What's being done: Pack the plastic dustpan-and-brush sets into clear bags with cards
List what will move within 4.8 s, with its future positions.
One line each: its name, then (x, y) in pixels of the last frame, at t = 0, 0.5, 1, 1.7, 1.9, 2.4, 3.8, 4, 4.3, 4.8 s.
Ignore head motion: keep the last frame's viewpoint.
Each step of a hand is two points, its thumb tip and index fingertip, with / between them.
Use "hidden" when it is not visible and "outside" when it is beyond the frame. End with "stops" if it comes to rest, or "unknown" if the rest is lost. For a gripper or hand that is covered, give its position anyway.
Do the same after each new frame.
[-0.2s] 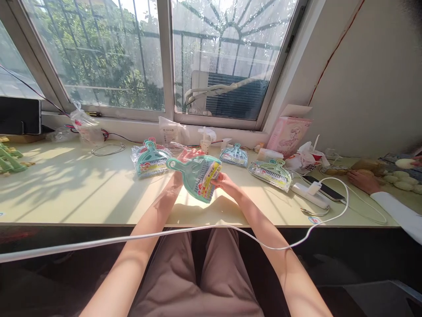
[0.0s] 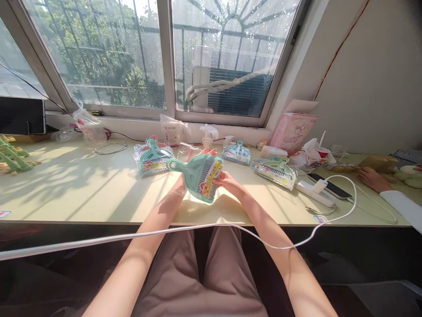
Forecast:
bagged mint-green dustpan-and-brush set: (200, 176) (197, 181) (219, 156) (225, 155) (225, 154) (226, 153) (226, 156) (225, 156) (223, 159) (209, 158)
right hand: (211, 180)/(209, 176) (210, 185)/(209, 179) (223, 166)/(223, 163) (235, 156)/(228, 159) (232, 157)/(228, 160) (228, 164)/(229, 161) (230, 165)/(231, 160) (230, 165)/(231, 160) (224, 165)/(228, 166) (226, 169)/(224, 161)

